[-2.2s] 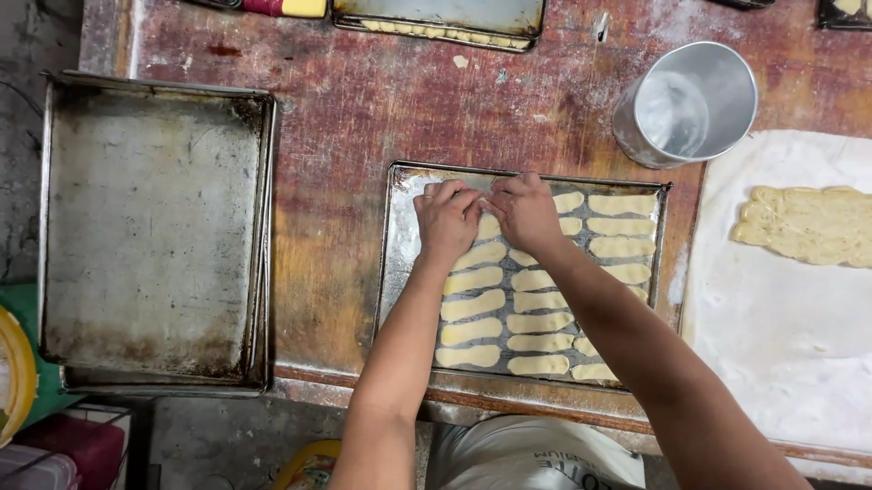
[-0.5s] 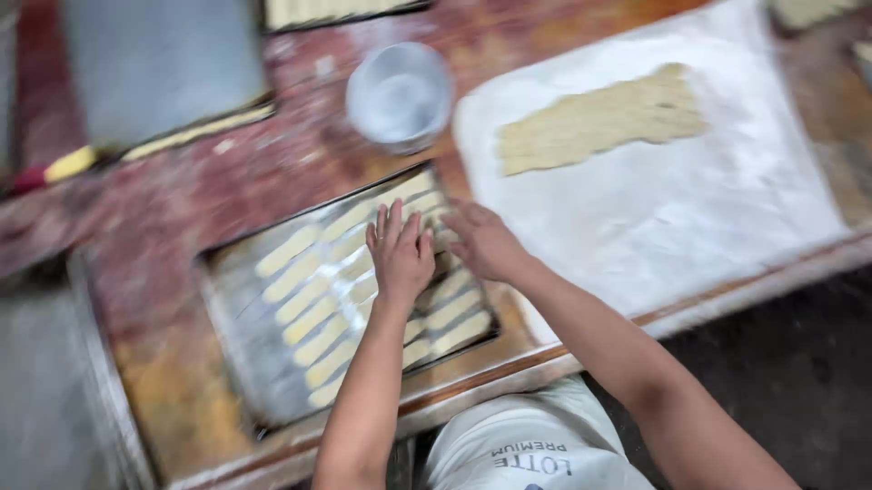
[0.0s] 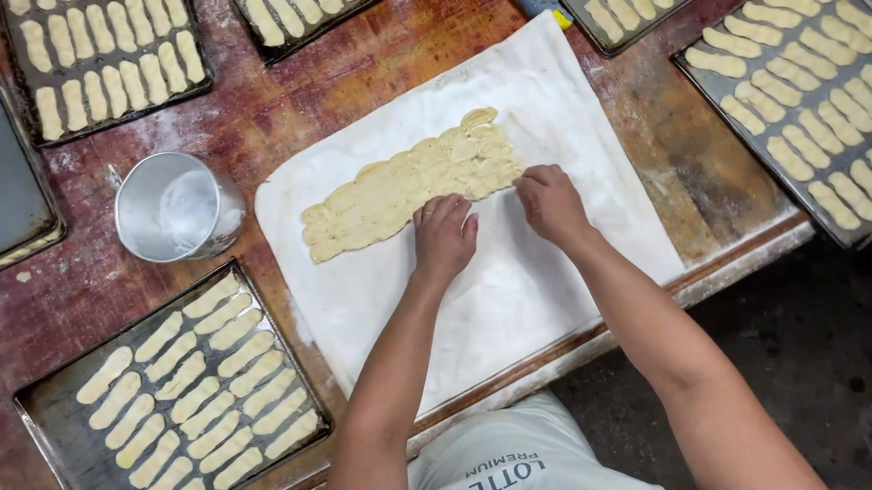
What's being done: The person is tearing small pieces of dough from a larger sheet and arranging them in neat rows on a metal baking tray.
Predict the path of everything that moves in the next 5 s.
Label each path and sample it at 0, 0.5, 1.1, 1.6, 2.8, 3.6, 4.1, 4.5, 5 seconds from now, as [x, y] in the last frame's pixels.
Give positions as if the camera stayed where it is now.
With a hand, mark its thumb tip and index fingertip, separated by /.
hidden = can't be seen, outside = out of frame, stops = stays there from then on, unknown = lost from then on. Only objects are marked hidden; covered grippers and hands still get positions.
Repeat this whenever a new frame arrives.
small dough strip: hidden [499, 174] [551, 230] [569, 212] [77, 398] [77, 382] [51, 393] stops
left hand: [476, 217]/[470, 206] [485, 171]/[483, 161] [541, 226]/[543, 217] [538, 234]/[539, 222] [54, 419]/[46, 410] [61, 400]/[60, 394] [34, 431]/[30, 405] [54, 429]/[26, 405] [446, 278]/[434, 239]
right hand: [519, 190]/[518, 188] [499, 188]/[499, 185] [559, 251]/[558, 249] [572, 219]/[573, 219] [71, 396]/[74, 384] [82, 379]/[83, 374] [64, 424]/[60, 382] [106, 413]/[89, 363] [477, 257]/[475, 241]

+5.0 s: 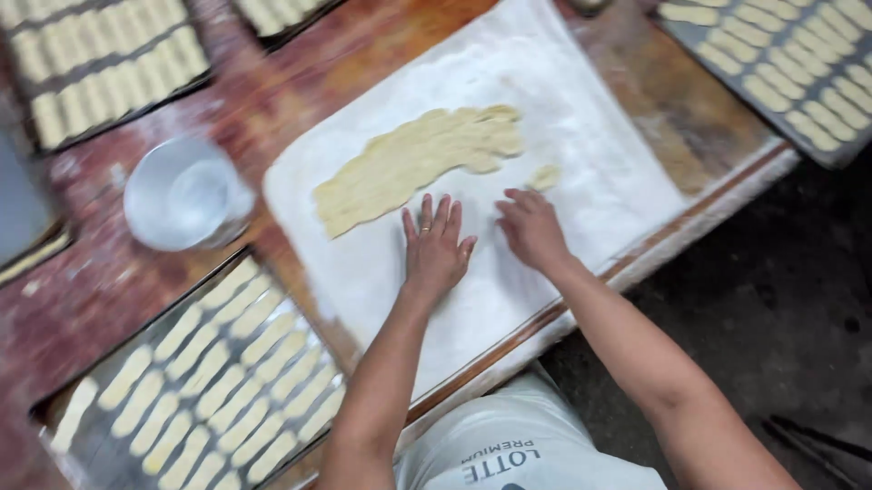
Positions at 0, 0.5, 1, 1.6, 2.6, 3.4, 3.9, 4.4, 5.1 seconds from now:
small dough strip: [544, 177] [569, 167] [558, 185] [139, 426] hidden [91, 436] stops
small dough strip: hidden hidden hidden hidden hidden hidden hidden [526, 129] [524, 240]
small dough strip: hidden hidden hidden hidden hidden hidden hidden [525, 118] [518, 229]
small dough strip: hidden hidden hidden hidden hidden hidden hidden [524, 109] [516, 220]
left hand: [475, 240]/[458, 204] [548, 188]/[545, 174] [545, 188]/[546, 187] [151, 426]/[133, 416] [101, 455]/[79, 435] [238, 361]/[216, 337] [503, 197]/[491, 176] [488, 158]/[479, 147] [520, 244]/[518, 239]
right hand: [500, 220]/[496, 204] [581, 174]/[577, 174] [578, 177]/[568, 164] [152, 414]/[139, 408] [111, 458]/[95, 423] [261, 367]/[239, 326] [527, 187]/[522, 167] [530, 144]/[527, 139] [532, 257]/[525, 249]

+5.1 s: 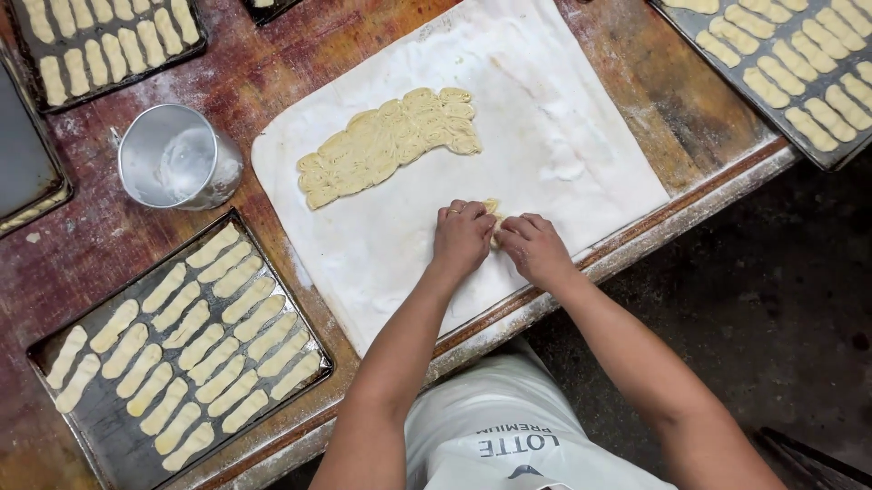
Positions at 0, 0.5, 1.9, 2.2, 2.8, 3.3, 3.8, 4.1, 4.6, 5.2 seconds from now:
small dough strip: [497, 226] [520, 239] [94, 395] [92, 394] [85, 398] stops
small dough strip: [492, 215] [502, 221] hidden hidden hidden [473, 229] [497, 217] [519, 215] [266, 302] [95, 418]
small dough strip: [490, 206] [492, 204] hidden hidden hidden [460, 218] [480, 209] [484, 200] [444, 229] [444, 229]
left hand: [492, 229]/[492, 225] [494, 223]/[495, 217] [88, 405]/[76, 401] [94, 402]/[88, 401] [79, 433]/[64, 412] [357, 286]/[340, 251] [471, 220]/[475, 213] [496, 230]/[501, 219] [290, 296]/[273, 280] [103, 423]/[96, 419]
right hand: [504, 244]/[498, 235] [523, 241]/[527, 238] [110, 386]/[102, 378] [102, 390]/[101, 388] [86, 437]/[80, 397] [375, 286]/[364, 248] [493, 233]/[495, 228] [509, 231]/[512, 231] [285, 300]/[277, 286] [117, 407]/[115, 398]

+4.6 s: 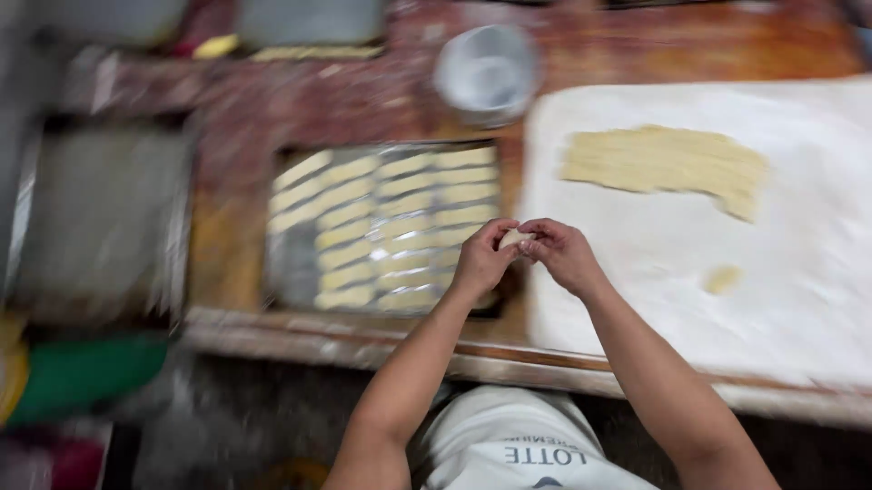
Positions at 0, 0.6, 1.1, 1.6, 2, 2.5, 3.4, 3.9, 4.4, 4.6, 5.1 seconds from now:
small dough strip: [514, 238] [300, 238] stops
small dough strip: [721, 279] [721, 279] [721, 279] [721, 279] [721, 279] [742, 272] [501, 250] [287, 265] [288, 264] [284, 266] [277, 265]
left hand: [522, 244]/[515, 223] [300, 245]/[297, 238] [296, 259]/[289, 235] [299, 270]/[290, 244] [505, 245]/[502, 240] [692, 280]/[709, 270] [505, 249]/[507, 234] [299, 267]/[296, 260] [301, 268]/[299, 267] [295, 268]/[294, 266] [290, 289]/[286, 266]
right hand: [522, 245]/[520, 230] [314, 240]/[315, 232] [297, 272]/[293, 239] [297, 273]/[312, 238] [547, 264]/[556, 269] [699, 305]/[698, 298] [517, 252]/[511, 237] [313, 263]/[318, 255] [311, 262]/[315, 263] [306, 262]/[311, 260] [292, 296]/[303, 265]

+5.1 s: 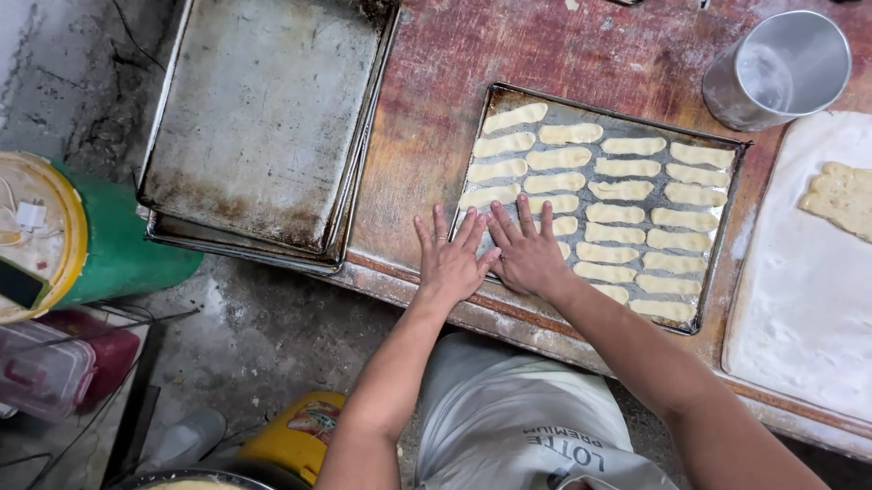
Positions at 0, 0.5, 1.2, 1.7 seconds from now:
left hand: [500, 252]/[479, 221] [495, 253]/[479, 219] [468, 236]/[462, 210] [621, 243]/[640, 223]
right hand: [484, 256]/[489, 223] [481, 259]/[486, 216] [513, 235]/[514, 215] [638, 239]/[649, 256]

